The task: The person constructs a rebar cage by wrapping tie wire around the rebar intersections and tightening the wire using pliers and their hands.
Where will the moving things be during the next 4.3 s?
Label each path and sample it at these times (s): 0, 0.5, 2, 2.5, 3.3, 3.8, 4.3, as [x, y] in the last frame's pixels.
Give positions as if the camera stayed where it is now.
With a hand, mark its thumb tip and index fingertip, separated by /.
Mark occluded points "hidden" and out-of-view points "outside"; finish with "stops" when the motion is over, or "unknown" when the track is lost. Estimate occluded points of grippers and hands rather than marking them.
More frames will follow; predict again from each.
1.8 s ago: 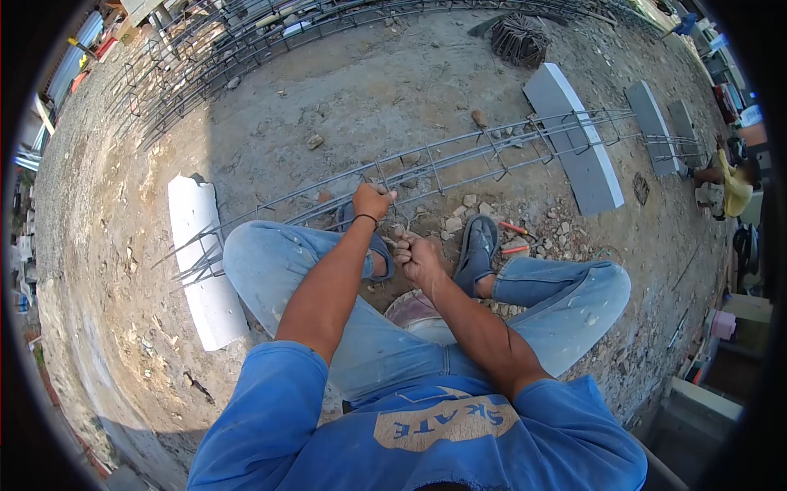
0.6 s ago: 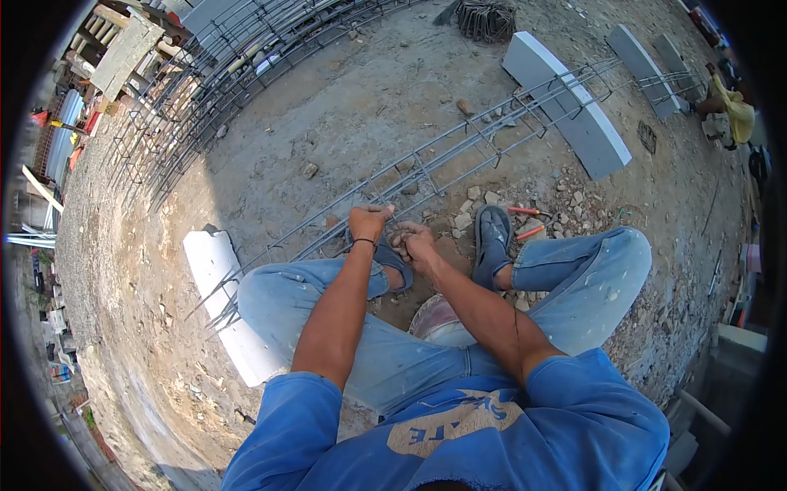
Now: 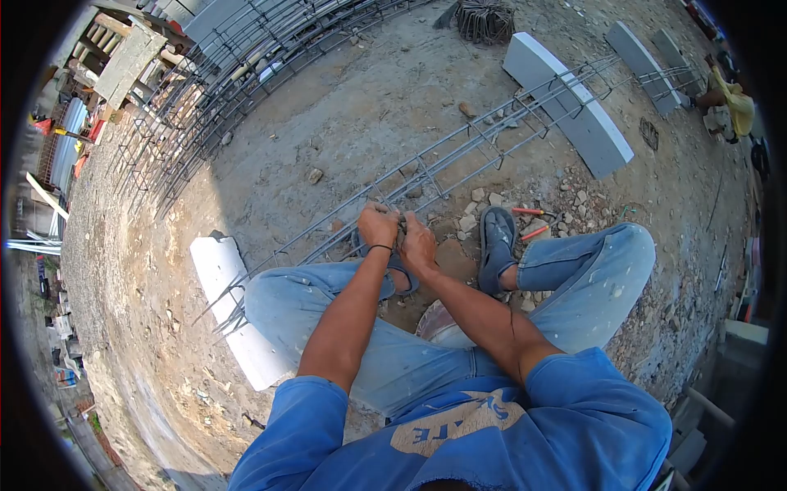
left hand: [397, 210]/[383, 211] [384, 209]/[382, 214] [401, 215]/[396, 225] stops
right hand: [402, 231]/[408, 222] [404, 232]/[407, 219] [405, 228]/[405, 230] [403, 235]/[397, 234] [404, 224]/[406, 225] stops

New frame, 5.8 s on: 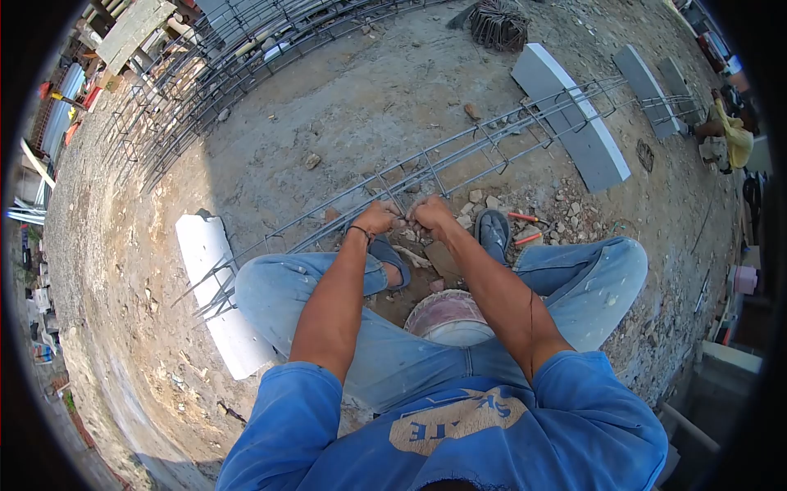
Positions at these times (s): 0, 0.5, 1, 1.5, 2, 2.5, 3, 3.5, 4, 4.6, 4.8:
left hand: [405, 221]/[401, 219] [400, 223]/[391, 217] [400, 218]/[393, 217] [406, 208]/[397, 218] [403, 209]/[394, 219] [403, 211]/[394, 221] [405, 211]/[398, 220] [399, 205]/[399, 211] stops
right hand: [411, 213]/[408, 217] [409, 216]/[404, 217] [412, 220]/[409, 218] [413, 221]/[411, 222] [410, 217]/[410, 216] [403, 215]/[405, 211] [405, 221]/[417, 226] [422, 211]/[431, 216] [398, 208]/[401, 206] [405, 217]/[408, 215] [407, 214]/[406, 216]

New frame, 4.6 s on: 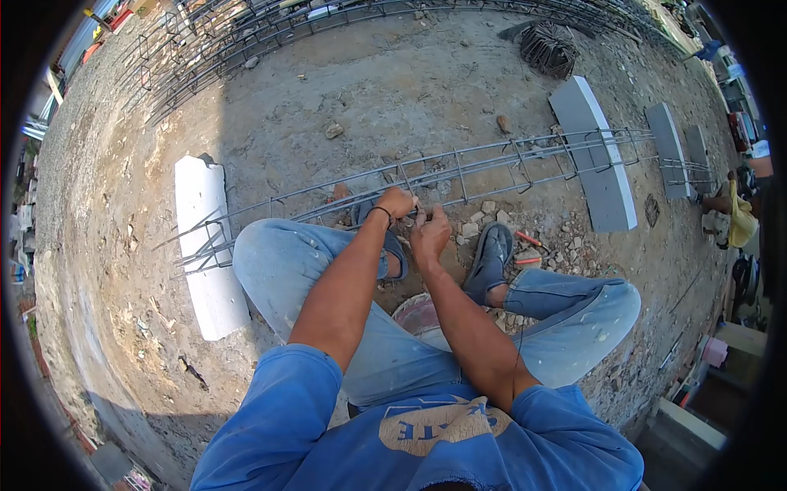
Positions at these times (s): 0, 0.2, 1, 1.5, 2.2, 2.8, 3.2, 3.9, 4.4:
orange-handled pliers: [530, 247] [530, 247] [530, 247] [530, 247] [523, 247] [534, 240] [446, 258] [441, 254] [441, 254]
thin tie wire: [417, 211] [418, 213] [425, 215] [451, 218] [423, 210] stops
right hand: [425, 212]/[428, 211] [425, 209]/[424, 211] [432, 217]/[432, 221] [479, 219]/[476, 222] [521, 243]/[536, 257] [523, 238]/[525, 244] [443, 273]/[440, 274] [435, 269]/[434, 271] [441, 266]/[437, 271]

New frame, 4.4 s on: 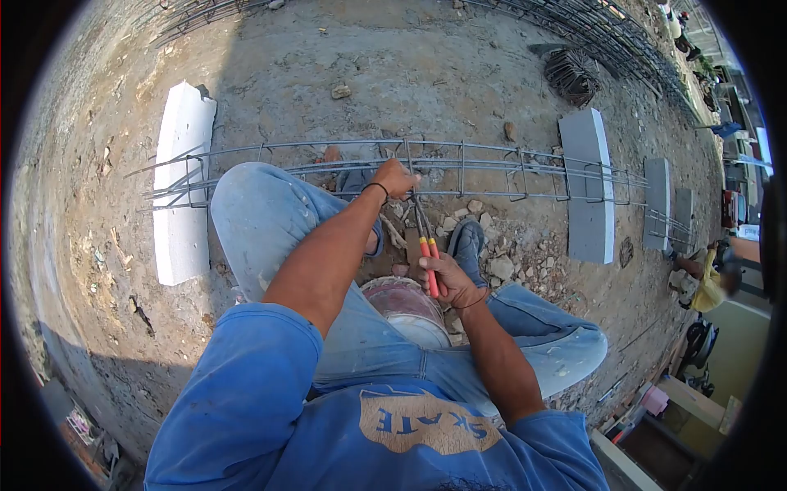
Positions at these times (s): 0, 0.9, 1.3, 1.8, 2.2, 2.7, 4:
orange-handled pliers: [425, 242] [430, 242] [448, 226] [455, 214] [432, 240] [440, 237] [436, 233]
right hand: [426, 255]/[419, 259] [426, 258]/[421, 261] [453, 237]/[471, 228] [469, 223]/[477, 216] [434, 250]/[432, 256] [441, 254]/[448, 249] [436, 250]/[439, 258]

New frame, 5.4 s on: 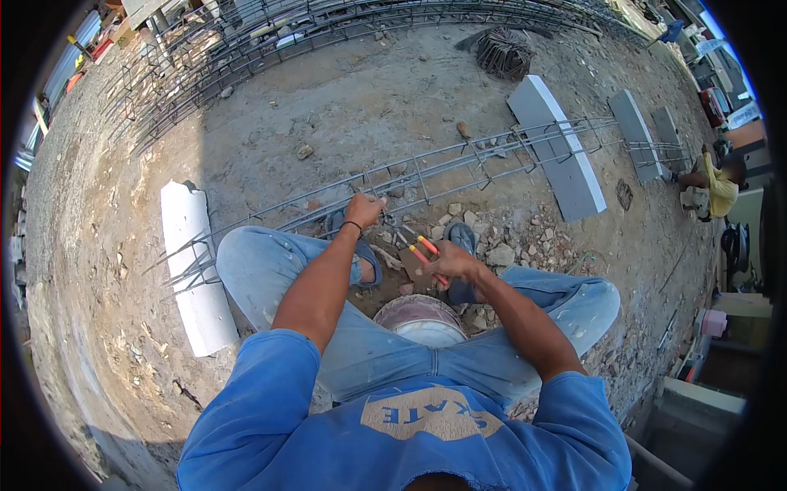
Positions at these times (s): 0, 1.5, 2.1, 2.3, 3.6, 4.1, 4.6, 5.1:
orange-handled pliers: [414, 244] [406, 252] [442, 250] [449, 245] [507, 245] stops
thin tie wire: [384, 212] [385, 215] [411, 297] [413, 295] [428, 221] [427, 208] stops
left hand: [384, 199]/[381, 210] [385, 197]/[383, 208] [383, 202]/[370, 206] [382, 217]/[375, 222] [417, 170]/[431, 170] [408, 169]/[408, 169] [409, 167]/[412, 166] [402, 168]/[404, 168]
right hand: [419, 258]/[428, 259] [408, 261]/[403, 271] [437, 257]/[433, 255] [444, 253]/[440, 251] [420, 256]/[426, 234] [420, 240]/[414, 231] [434, 232]/[426, 235] [437, 233]/[431, 235]

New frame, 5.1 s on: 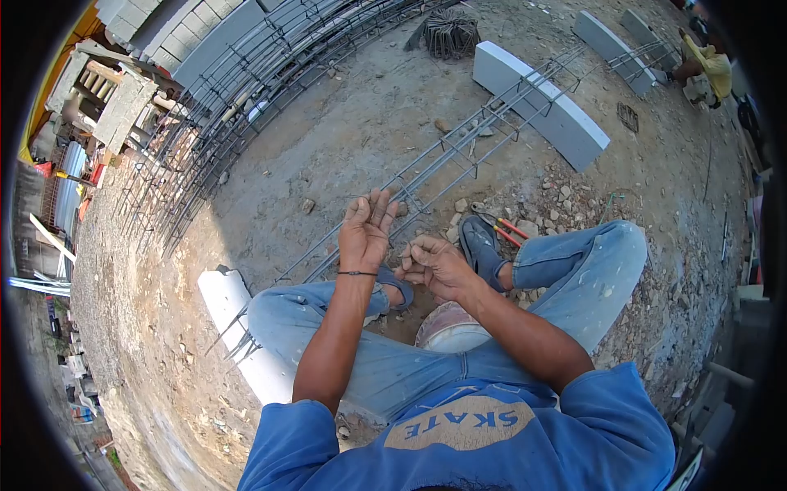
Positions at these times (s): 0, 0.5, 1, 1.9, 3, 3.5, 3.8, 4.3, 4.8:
thin tie wire: [400, 225] [395, 226] [397, 229] [423, 212] [418, 198] [395, 196] [381, 229] [378, 237] [387, 193]
left hand: [362, 201]/[364, 199] [364, 198]/[371, 201] [368, 197]/[374, 197] [393, 207]/[389, 206] [317, 194]/[325, 189] [320, 189]/[330, 185] [355, 193]/[361, 188] [331, 194]/[343, 194] [276, 186]/[285, 181]
right hand: [415, 247]/[409, 251] [410, 249]/[404, 248] [411, 245]/[406, 250] [444, 214]/[445, 207] [417, 254]/[402, 264] [423, 217]/[421, 199] [400, 256]/[399, 255] [399, 266]/[396, 280] [392, 293]/[368, 312]

